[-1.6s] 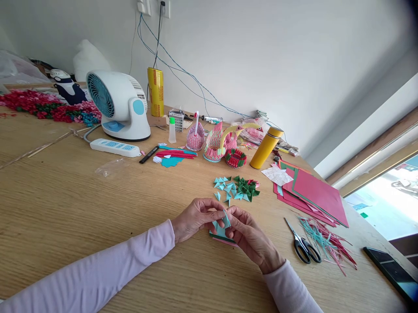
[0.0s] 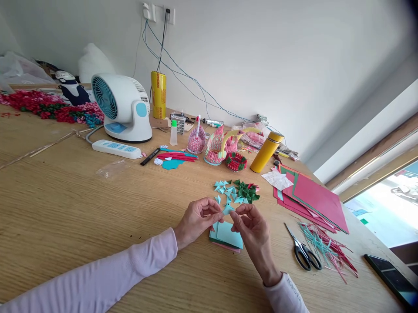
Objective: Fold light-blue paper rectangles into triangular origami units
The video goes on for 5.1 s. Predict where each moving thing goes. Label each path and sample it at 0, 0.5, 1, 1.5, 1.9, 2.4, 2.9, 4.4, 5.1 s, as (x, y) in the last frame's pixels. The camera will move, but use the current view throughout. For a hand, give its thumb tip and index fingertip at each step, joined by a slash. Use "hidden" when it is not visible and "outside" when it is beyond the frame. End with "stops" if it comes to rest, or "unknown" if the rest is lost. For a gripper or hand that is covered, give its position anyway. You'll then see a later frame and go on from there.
small light-blue folded paper piece: (227, 210) (223, 212) (225, 209) (226, 224) (225, 214) (225, 215) (225, 219) (224, 215) (222, 213)
left hand: (227, 216)/(220, 213) (221, 207)/(225, 216) (225, 214)/(223, 213) (226, 218)/(226, 220) (228, 220)/(223, 217) (227, 220)/(227, 219) (228, 218)/(229, 225) (225, 216)/(225, 223) (225, 211)/(222, 218)
right hand: (231, 212)/(236, 214) (228, 218)/(228, 222) (229, 214)/(232, 221) (228, 224)/(224, 222) (228, 217)/(227, 211) (230, 215)/(227, 210) (228, 218)/(225, 216) (228, 215)/(227, 220) (225, 219)/(219, 218)

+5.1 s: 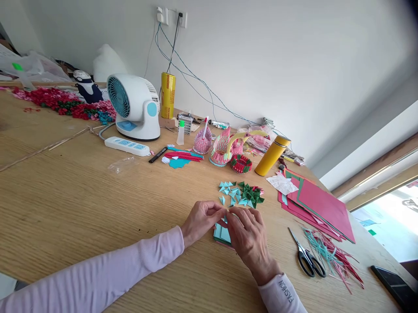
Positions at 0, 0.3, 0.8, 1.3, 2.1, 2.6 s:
right hand: (230, 219)/(223, 218) (236, 212)/(234, 208) (230, 215)/(232, 207) (229, 215)/(233, 205) (232, 216)/(232, 218) (234, 213)/(233, 210)

